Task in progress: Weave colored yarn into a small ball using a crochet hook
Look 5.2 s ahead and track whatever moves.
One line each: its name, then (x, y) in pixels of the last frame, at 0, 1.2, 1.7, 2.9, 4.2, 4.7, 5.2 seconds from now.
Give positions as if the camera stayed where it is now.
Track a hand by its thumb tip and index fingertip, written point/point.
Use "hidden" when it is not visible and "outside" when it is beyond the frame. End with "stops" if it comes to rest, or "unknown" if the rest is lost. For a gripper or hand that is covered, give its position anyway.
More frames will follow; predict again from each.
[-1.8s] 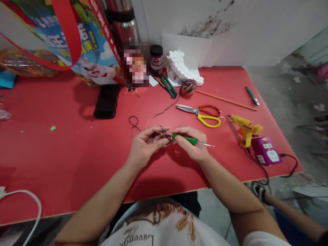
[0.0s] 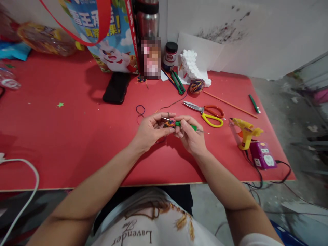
green-handled crochet hook: (183, 125) (183, 125) (183, 125) (183, 125) (187, 127) (190, 127) (192, 127)
left hand: (179, 132)/(176, 115) (177, 129)/(172, 118) (176, 129)/(173, 118) (174, 129)/(172, 116) (174, 129)/(174, 116) (174, 127)/(173, 115) (171, 127)/(171, 111)
right hand: (182, 120)/(176, 119) (184, 120)/(178, 119) (183, 121)/(178, 119) (184, 120)/(178, 118) (183, 120)/(179, 122) (185, 121)/(182, 124) (188, 121)/(184, 123)

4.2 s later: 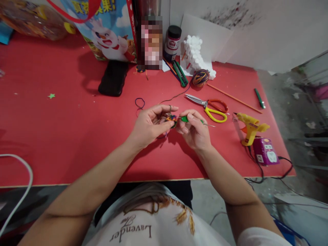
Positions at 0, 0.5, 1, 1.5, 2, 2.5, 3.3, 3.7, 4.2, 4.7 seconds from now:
green-handled crochet hook: (191, 121) (194, 122) (197, 122) (194, 125) (194, 126) (193, 125) (190, 133) (188, 134) (193, 131) (208, 128)
small multicolored crochet piece: (172, 120) (171, 120) (170, 118) (172, 118) (173, 121) (176, 123) (176, 126) (176, 127) (178, 141) (178, 140)
left hand: (177, 124)/(178, 110) (177, 122)/(176, 108) (174, 121)/(174, 104) (175, 122)/(173, 103) (177, 124)/(172, 94) (180, 128)/(176, 95) (178, 124)/(172, 98) (180, 126)/(172, 96) (180, 141)/(188, 108) (179, 140)/(187, 105)
right hand: (188, 114)/(182, 116) (190, 115)/(186, 118) (192, 115)/(187, 117) (189, 119)/(185, 117) (191, 118)/(185, 117) (183, 121)/(181, 116) (181, 128)/(178, 120) (177, 128)/(172, 122) (193, 117)/(187, 133) (201, 119)/(193, 131)

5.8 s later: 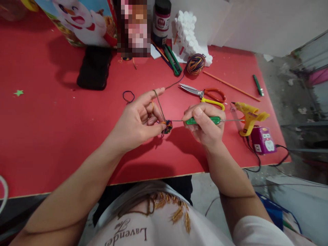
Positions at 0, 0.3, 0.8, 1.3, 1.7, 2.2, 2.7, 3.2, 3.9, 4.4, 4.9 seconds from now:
green-handled crochet hook: (203, 121) (200, 123) (189, 132) (196, 124) (192, 129) (187, 131) (193, 125) (204, 123) (204, 125) (198, 132) (189, 141)
small multicolored crochet piece: (167, 127) (168, 123) (170, 121) (170, 118) (172, 120) (169, 122) (170, 138) (168, 137) (167, 134) (166, 129) (166, 123)
left hand: (169, 127)/(169, 91) (171, 124)/(163, 87) (176, 122)/(153, 81) (173, 117)/(151, 79) (175, 120)/(151, 77) (175, 123)/(155, 75) (173, 135)/(177, 94) (172, 134)/(177, 92) (171, 135)/(175, 92) (163, 130)/(171, 90) (170, 121)/(157, 91)
right hand: (194, 108)/(184, 119) (192, 111)/(180, 118) (175, 122)/(166, 119) (190, 113)/(178, 115) (184, 121)/(174, 117) (173, 122)/(167, 117) (192, 116)/(182, 127) (192, 116)/(185, 126) (188, 118)/(183, 127) (178, 124)/(175, 133) (172, 130)/(168, 129)

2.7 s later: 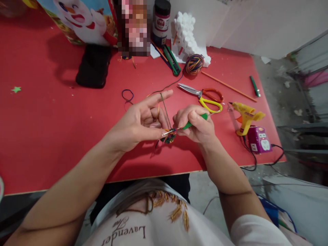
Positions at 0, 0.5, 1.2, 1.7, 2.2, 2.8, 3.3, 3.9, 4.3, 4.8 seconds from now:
green-handled crochet hook: (192, 123) (202, 122) (202, 123) (197, 130) (187, 139) (171, 143) (181, 139) (195, 104) (188, 104) (182, 101)
small multicolored crochet piece: (169, 136) (167, 135) (166, 133) (165, 128) (165, 122) (162, 111) (161, 109) (160, 118) (166, 111) (165, 103)
left hand: (172, 133)/(176, 93) (171, 132)/(176, 91) (170, 134)/(174, 91) (163, 128)/(170, 89) (170, 119)/(157, 90) (165, 112)/(153, 71) (161, 110)/(162, 61) (163, 120)/(171, 80) (170, 110)/(165, 75) (166, 103)/(160, 71)
right hand: (190, 114)/(181, 126) (190, 114)/(184, 125) (187, 116)/(181, 125) (177, 123)/(174, 131) (171, 128)/(167, 128) (159, 123)/(158, 114) (168, 123)/(163, 121) (179, 94)/(178, 108) (185, 92)/(179, 103) (180, 88)/(174, 98)

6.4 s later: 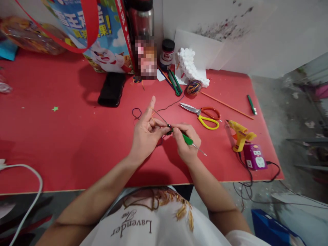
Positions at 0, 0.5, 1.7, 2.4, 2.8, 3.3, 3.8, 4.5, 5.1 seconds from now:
green-handled crochet hook: (184, 137) (187, 141) (190, 147) (193, 146) (186, 138) (183, 136) (186, 138) stops
small multicolored crochet piece: (169, 131) (172, 135) (162, 138) (161, 149) (169, 138) (165, 130) (167, 134) stops
left hand: (174, 129)/(155, 98) (177, 132)/(159, 95) (164, 138)/(155, 103) (165, 150)/(166, 113) (171, 137)/(159, 103) (168, 130)/(156, 101) (170, 133)/(157, 100) (170, 134)/(159, 103) (167, 128)/(157, 103)
right hand: (174, 130)/(170, 127) (182, 134)/(175, 131) (181, 140)/(174, 138) (184, 143)/(179, 145) (184, 127)/(176, 133) (179, 127)/(173, 128) (178, 133)/(172, 129) (180, 130)/(174, 128) (180, 131)/(173, 129)

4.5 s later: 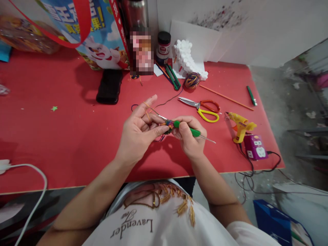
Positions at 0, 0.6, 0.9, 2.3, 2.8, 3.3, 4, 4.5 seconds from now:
green-handled crochet hook: (187, 129) (185, 129) (186, 128) (180, 140) (180, 143) (192, 140) (204, 141) (196, 145)
small multicolored crochet piece: (169, 127) (166, 127) (167, 126) (169, 132) (169, 134) (172, 150) (172, 152) (167, 142)
left hand: (170, 126)/(157, 96) (166, 120)/(155, 96) (165, 120)/(154, 95) (174, 131)/(156, 100) (175, 136)/(161, 102) (175, 150)/(180, 110) (172, 152)/(184, 118) (167, 141)/(172, 112)
right hand: (179, 122)/(173, 121) (179, 123)/(172, 121) (180, 121)/(173, 120) (169, 135)/(165, 125) (170, 140)/(167, 129) (190, 132)/(185, 142) (194, 138)/(188, 144) (181, 140)/(176, 145)

